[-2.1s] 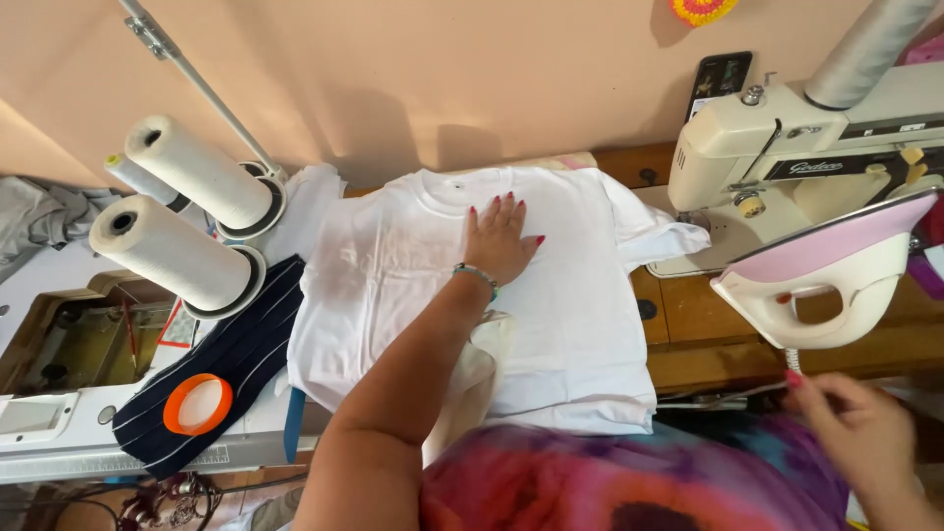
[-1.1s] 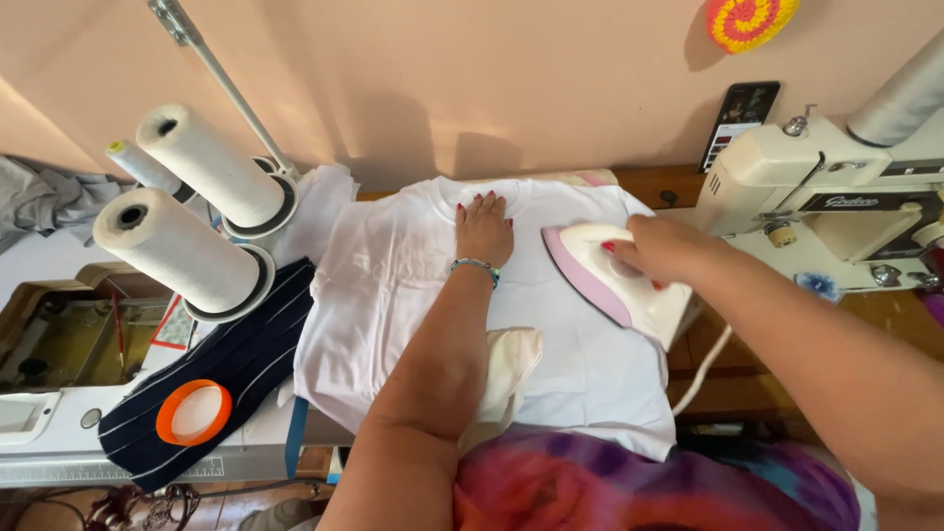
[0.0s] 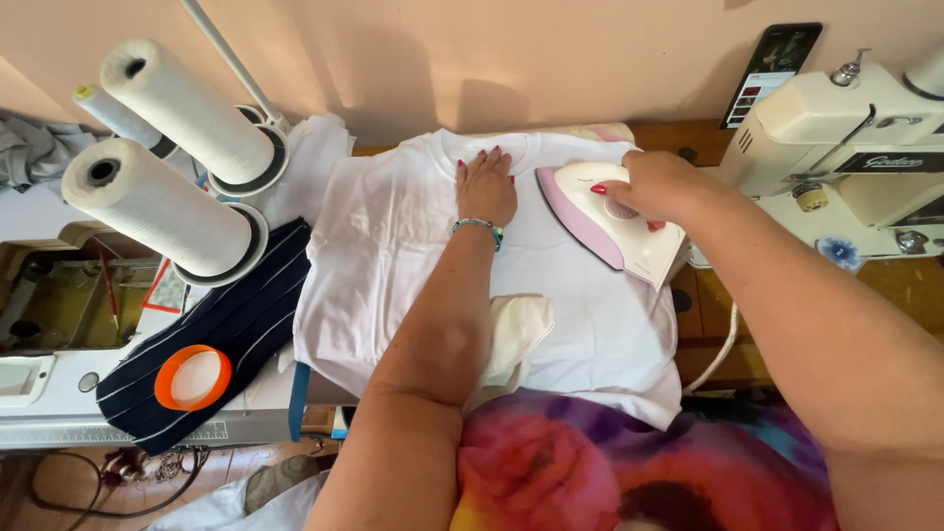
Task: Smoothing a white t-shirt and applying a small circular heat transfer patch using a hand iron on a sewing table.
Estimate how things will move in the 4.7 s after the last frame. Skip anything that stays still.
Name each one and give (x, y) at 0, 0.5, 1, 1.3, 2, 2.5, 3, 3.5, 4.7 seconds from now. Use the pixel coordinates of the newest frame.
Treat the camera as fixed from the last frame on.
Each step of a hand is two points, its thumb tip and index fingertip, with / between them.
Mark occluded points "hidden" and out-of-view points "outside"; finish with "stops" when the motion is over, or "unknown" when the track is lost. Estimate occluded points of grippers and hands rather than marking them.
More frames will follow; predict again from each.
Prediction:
pink and white iron: (612, 218) (591, 198) (615, 319) (599, 274) (537, 215) (582, 350) (608, 181) (606, 172) (610, 330)
cream pressing cloth: (510, 342) (510, 342) (452, 382) (441, 373) (440, 373) stops
left hand: (507, 177)/(508, 157) (544, 316)/(536, 259) (447, 304)/(439, 304) (429, 298)/(418, 300) (422, 299)/(416, 307) (416, 298)/(412, 310) (416, 296)/(410, 310) (419, 297)/(410, 320) (413, 296)/(409, 309)
right hand: (606, 200)/(633, 187) (583, 195)/(598, 170) (618, 318)/(606, 291) (592, 266)/(617, 244) (520, 215)/(539, 196) (584, 349)/(597, 327) (605, 153)/(632, 150) (593, 142)/(635, 154) (623, 327)/(637, 303)

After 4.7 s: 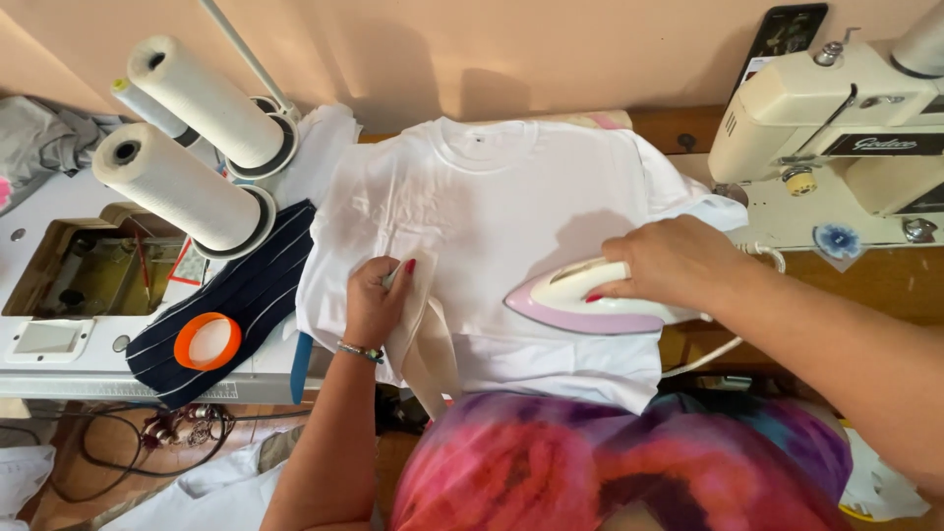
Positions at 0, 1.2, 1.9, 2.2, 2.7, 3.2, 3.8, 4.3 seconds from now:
pink and white iron: (593, 298) (560, 251) (526, 172) (529, 195) (562, 291) (598, 158) (595, 321) outside
right hand: (601, 293)/(618, 271) (552, 244)/(570, 228) (512, 161)/(530, 142) (506, 192)/(535, 170) (560, 284)/(583, 268) (582, 147)/(614, 134) (600, 315)/(618, 297) outside

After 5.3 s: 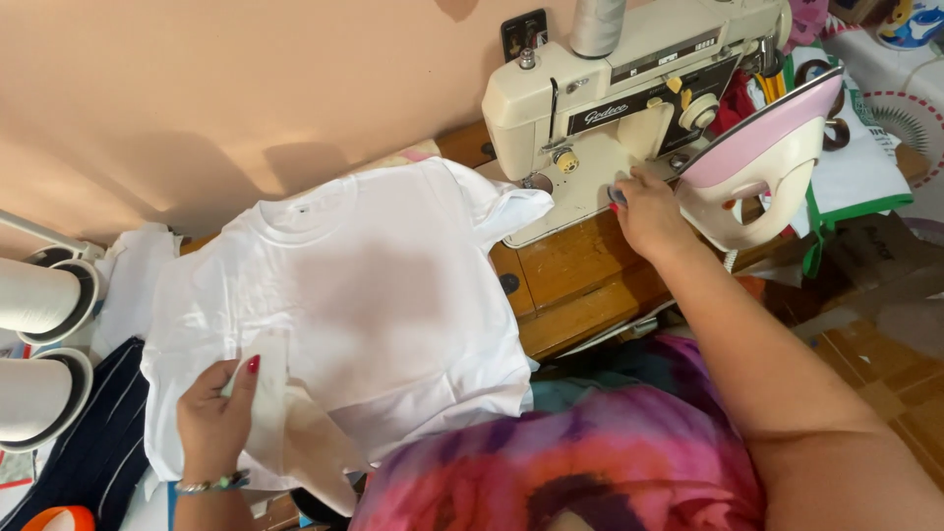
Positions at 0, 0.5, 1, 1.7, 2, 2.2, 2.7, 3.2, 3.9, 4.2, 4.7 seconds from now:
cream pressing cloth: (295, 428) (264, 391) (226, 374) stops
round blue transfer patch: (617, 196) (619, 218) (603, 233) (505, 263) (419, 289) (413, 285) (386, 244) (398, 252) (402, 257) (396, 259) (394, 257)
left hand: (251, 364)/(256, 371) (268, 295)/(242, 265) (442, 308)/(445, 278) (443, 287)/(487, 296) (407, 282)/(418, 274) (399, 276)/(404, 267) (352, 245)/(346, 233) (357, 251)/(353, 233) (396, 283)/(385, 239) stops
right hand: (619, 203)/(616, 184) (602, 209)/(612, 187) (599, 260)/(601, 217) (536, 278)/(520, 272) (436, 296)/(421, 258) (428, 275)/(422, 260) (403, 235)/(403, 225) (407, 239)/(411, 229) (412, 249)/(409, 235) stops

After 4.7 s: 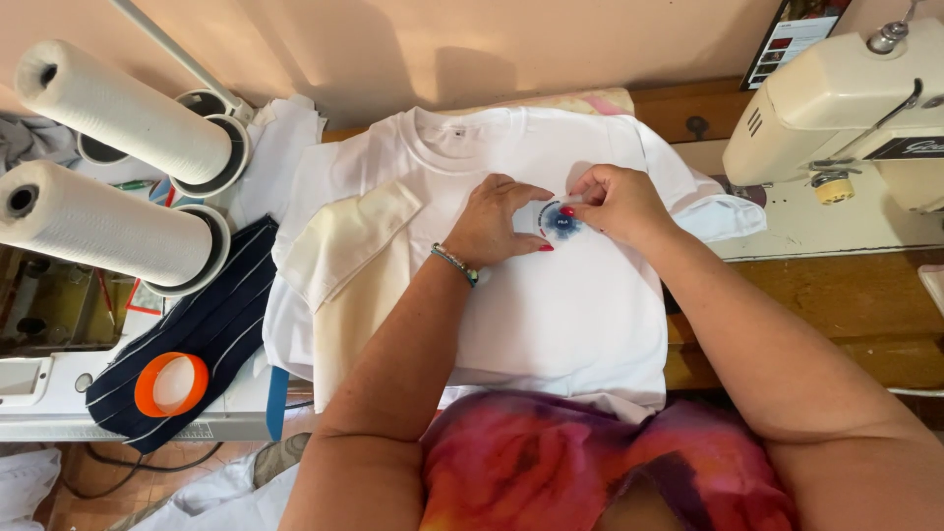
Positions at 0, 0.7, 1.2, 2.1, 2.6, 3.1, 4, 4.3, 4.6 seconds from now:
cream pressing cloth: (354, 273) (354, 273) (354, 273) (354, 273) (359, 283) (376, 351) (635, 434) (511, 312) (507, 264)
left hand: (546, 246)/(549, 198) (548, 244)/(552, 205) (543, 243)/(549, 207) (448, 240)/(453, 206) (336, 246)/(333, 234) (360, 302)/(376, 304) (456, 448)/(478, 436) (372, 301)/(386, 298) (358, 227)/(369, 236)
right hand: (573, 215)/(575, 197) (584, 233)/(574, 201) (581, 241)/(570, 208) (667, 285)/(658, 269) unknown

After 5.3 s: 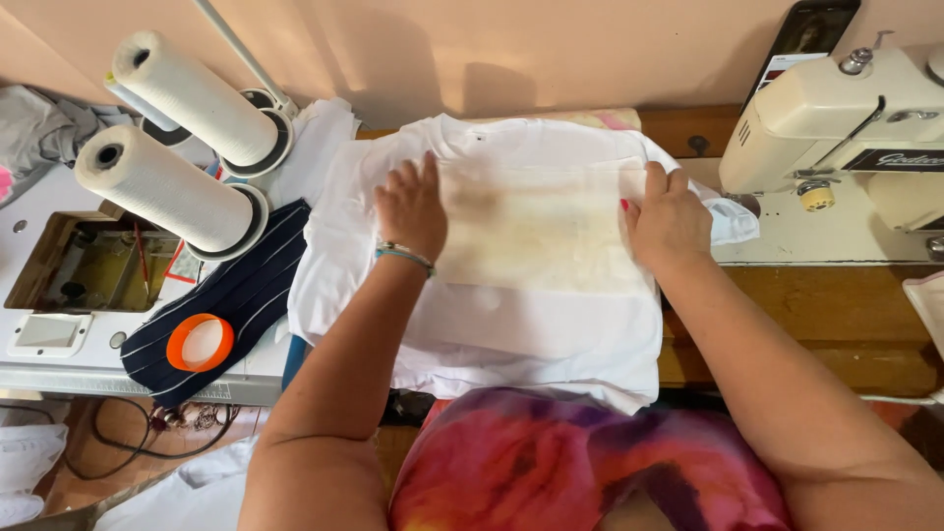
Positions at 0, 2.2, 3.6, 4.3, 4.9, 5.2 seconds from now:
pink and white iron: (929, 307) (931, 260) (565, 224) (563, 218) (561, 225) (564, 228)
cream pressing cloth: (534, 226) (500, 243) stops
left hand: (434, 197)/(432, 170) (441, 193)/(431, 173) (580, 123)/(584, 162) (569, 127)/(574, 160) (567, 130)/(570, 165) (569, 132)/(574, 169)
right hand: (627, 205)/(648, 182) (901, 338)/(936, 297) (570, 170)/(576, 181) (582, 153)/(579, 171) (586, 156)/(580, 171) (582, 178)/(583, 184)

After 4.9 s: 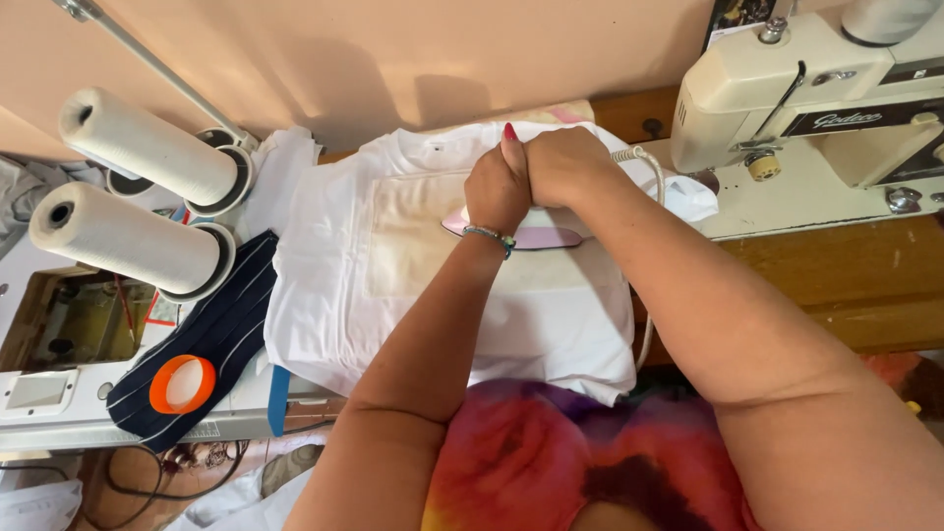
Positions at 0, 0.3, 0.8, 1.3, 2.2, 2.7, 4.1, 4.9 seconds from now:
right hand: (534, 155)/(535, 170) (533, 177)/(539, 182) (531, 176)/(533, 184) (532, 170)/(533, 177) (530, 179)/(532, 186) (527, 175)/(531, 183) (531, 185)/(543, 192) (521, 172)/(532, 185)

